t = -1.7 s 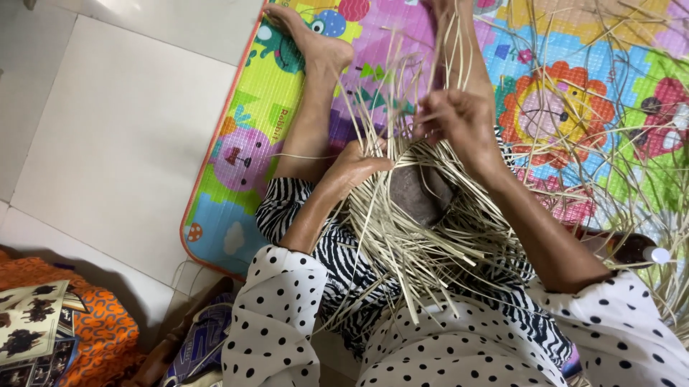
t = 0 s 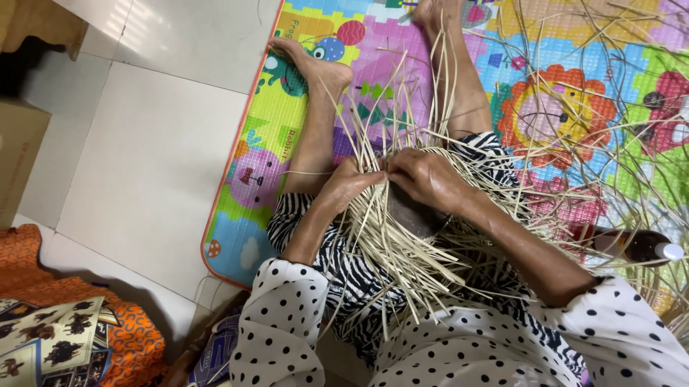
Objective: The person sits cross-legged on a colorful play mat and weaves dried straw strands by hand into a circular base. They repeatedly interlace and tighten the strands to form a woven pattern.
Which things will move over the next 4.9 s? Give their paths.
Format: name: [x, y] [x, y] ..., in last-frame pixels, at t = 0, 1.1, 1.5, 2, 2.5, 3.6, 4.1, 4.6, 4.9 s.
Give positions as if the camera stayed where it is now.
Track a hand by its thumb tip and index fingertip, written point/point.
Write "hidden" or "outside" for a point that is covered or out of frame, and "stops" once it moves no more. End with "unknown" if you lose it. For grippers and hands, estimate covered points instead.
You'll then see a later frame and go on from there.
partly woven straw basket on round form: [415, 204] [436, 196] [435, 195] [422, 202] [429, 203] [417, 209] stops
left hand: [283, 30]/[280, 53] [395, 181]/[383, 180] [371, 175]/[378, 171] [363, 175]/[370, 173] [364, 172]/[365, 160] [367, 185]/[365, 173] [366, 182]/[361, 164] [369, 178]/[366, 172] [374, 180]/[369, 165]
right hand: [391, 176]/[386, 169] [311, 232]/[312, 227] [325, 232]/[312, 227] [379, 176]/[378, 169] [410, 192]/[403, 163] [365, 186]/[366, 179] [366, 194]/[366, 185] [372, 196]/[373, 186] [370, 172]/[374, 163]

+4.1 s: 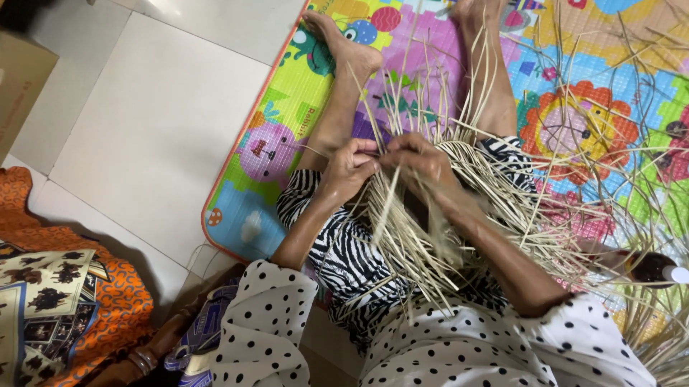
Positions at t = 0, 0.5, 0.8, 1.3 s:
left hand: [378, 165]/[376, 147] [382, 161]/[380, 155] [387, 163]/[383, 149] [388, 161]/[387, 157]
right hand: [378, 177]/[379, 167] [385, 178]/[387, 168] [385, 155]/[390, 147] [398, 142]/[406, 133]

